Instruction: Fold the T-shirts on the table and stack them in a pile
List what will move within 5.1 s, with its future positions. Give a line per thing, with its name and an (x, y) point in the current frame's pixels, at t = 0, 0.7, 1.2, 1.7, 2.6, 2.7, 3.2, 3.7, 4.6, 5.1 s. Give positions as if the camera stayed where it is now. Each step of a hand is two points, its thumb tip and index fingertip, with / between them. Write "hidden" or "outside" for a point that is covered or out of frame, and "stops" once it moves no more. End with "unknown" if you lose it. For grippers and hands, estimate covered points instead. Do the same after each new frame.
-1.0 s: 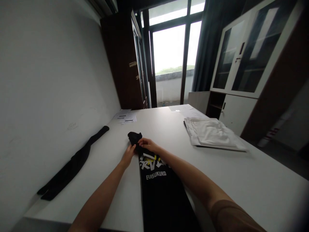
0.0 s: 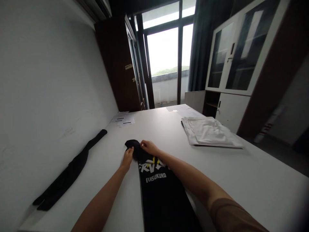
black printed T-shirt: (157, 182) (158, 181) (158, 181) (157, 182) (143, 167) (143, 167) (145, 167) (144, 163) (142, 166) (142, 167)
right hand: (141, 148)/(140, 145) (146, 137)/(149, 138) (144, 154)/(139, 154) (143, 151)/(140, 142) (168, 133)/(168, 132) (163, 133)/(165, 132) (155, 144)/(155, 140) (166, 133)/(165, 132) (171, 133)/(171, 132) (150, 151)/(148, 149)

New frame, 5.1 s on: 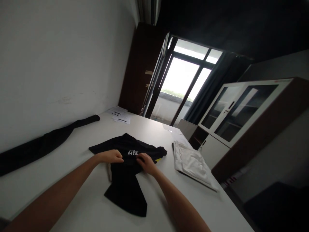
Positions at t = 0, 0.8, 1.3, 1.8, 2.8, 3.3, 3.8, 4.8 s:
black printed T-shirt: (126, 171) (126, 173) (130, 167) (135, 162) (138, 168) (125, 202) (123, 192) (123, 185)
left hand: (124, 161)/(115, 161) (129, 167)/(124, 169) (132, 169)/(124, 167) (115, 146)/(108, 153) (114, 166)/(111, 170) (121, 168)/(121, 167) (127, 148)/(125, 142) unknown
right hand: (139, 158)/(138, 156) (144, 184)/(139, 177) (137, 168)/(133, 166) (165, 164)/(162, 165) (163, 181)/(161, 183) (153, 174)/(149, 173) (141, 154)/(142, 148) (157, 149)/(157, 149)

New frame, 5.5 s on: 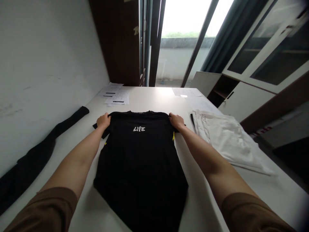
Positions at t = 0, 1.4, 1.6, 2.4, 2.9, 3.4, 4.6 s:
black printed T-shirt: (140, 158) (139, 166) (139, 163) (144, 165) (143, 165) (141, 166) (141, 161)
left hand: (111, 116)/(109, 117) (144, 170)/(147, 169) (145, 171)/(151, 165) (147, 172)/(154, 162) (147, 170)/(152, 159) (120, 145)/(118, 136) (104, 118)/(104, 119)
right hand: (170, 117)/(170, 116) (162, 178)/(160, 172) (168, 202)/(173, 201) (186, 165)/(180, 160) (185, 164)/(179, 157) (175, 143)/(174, 133) (178, 122)/(176, 118)

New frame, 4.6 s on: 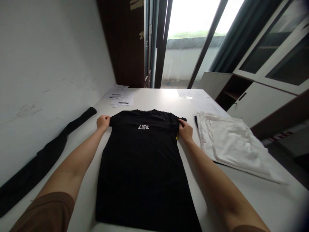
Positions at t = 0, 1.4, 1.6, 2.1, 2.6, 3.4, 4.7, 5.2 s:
black printed T-shirt: (142, 160) (142, 160) (143, 158) (139, 160) (139, 162) (138, 165) (139, 162) (140, 161)
left hand: (109, 118)/(110, 119) (127, 133)/(129, 131) (119, 168)/(120, 170) (97, 197)/(96, 203) (126, 182)/(134, 167) (123, 165)/(128, 152) (129, 118)/(125, 114) (118, 116)/(115, 113)
right hand: (181, 124)/(179, 119) (178, 124)/(179, 121) (174, 132)/(174, 127) (177, 202)/(168, 199) outside (160, 126)/(161, 121) (177, 130)/(179, 130) (166, 122)/(166, 120)

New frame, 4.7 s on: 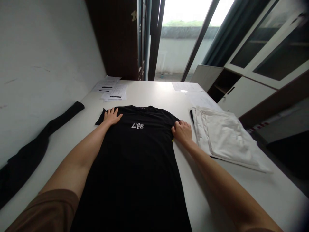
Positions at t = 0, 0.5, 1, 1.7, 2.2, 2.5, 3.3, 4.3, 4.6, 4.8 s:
left hand: (122, 114)/(117, 109) (109, 112)/(105, 108) (99, 117)/(100, 111) (121, 116)/(120, 112) (116, 114)/(113, 110) (111, 114)/(108, 110) (122, 116)/(121, 111) (142, 135)/(141, 125) (143, 126)/(143, 119) (139, 118)/(137, 112)
right hand: (174, 126)/(176, 126) (162, 117)/(162, 115) (157, 116)/(159, 112) (158, 117)/(160, 112) (162, 118)/(163, 113) (167, 120)/(169, 114) (167, 118)/(167, 113) (149, 118)/(151, 112) (145, 120)/(148, 113) (147, 118)/(151, 111)

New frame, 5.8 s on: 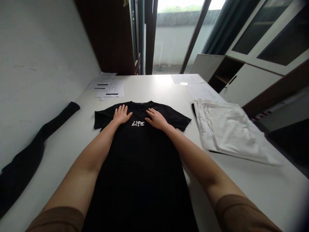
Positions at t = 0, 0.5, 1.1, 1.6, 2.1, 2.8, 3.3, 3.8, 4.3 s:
black printed T-shirt: (139, 158) (139, 158) (139, 158) (139, 158) (139, 158) (139, 158) (137, 159) (137, 161) (136, 165)
left hand: (132, 113)/(127, 107) (127, 111)/(124, 107) (131, 117)/(128, 111) (129, 112)/(124, 107) (132, 112)/(129, 109) (131, 110)/(126, 105) (172, 175)/(180, 166) (198, 230)/(197, 226) (184, 230)/(181, 230)
right hand: (147, 118)/(147, 111) (153, 115)/(157, 108) (147, 119)/(146, 113) (150, 115)/(153, 109) (150, 115)/(153, 109) (158, 112)/(161, 107) (176, 109)/(180, 108) (176, 115)/(176, 113) (169, 108)/(165, 107)

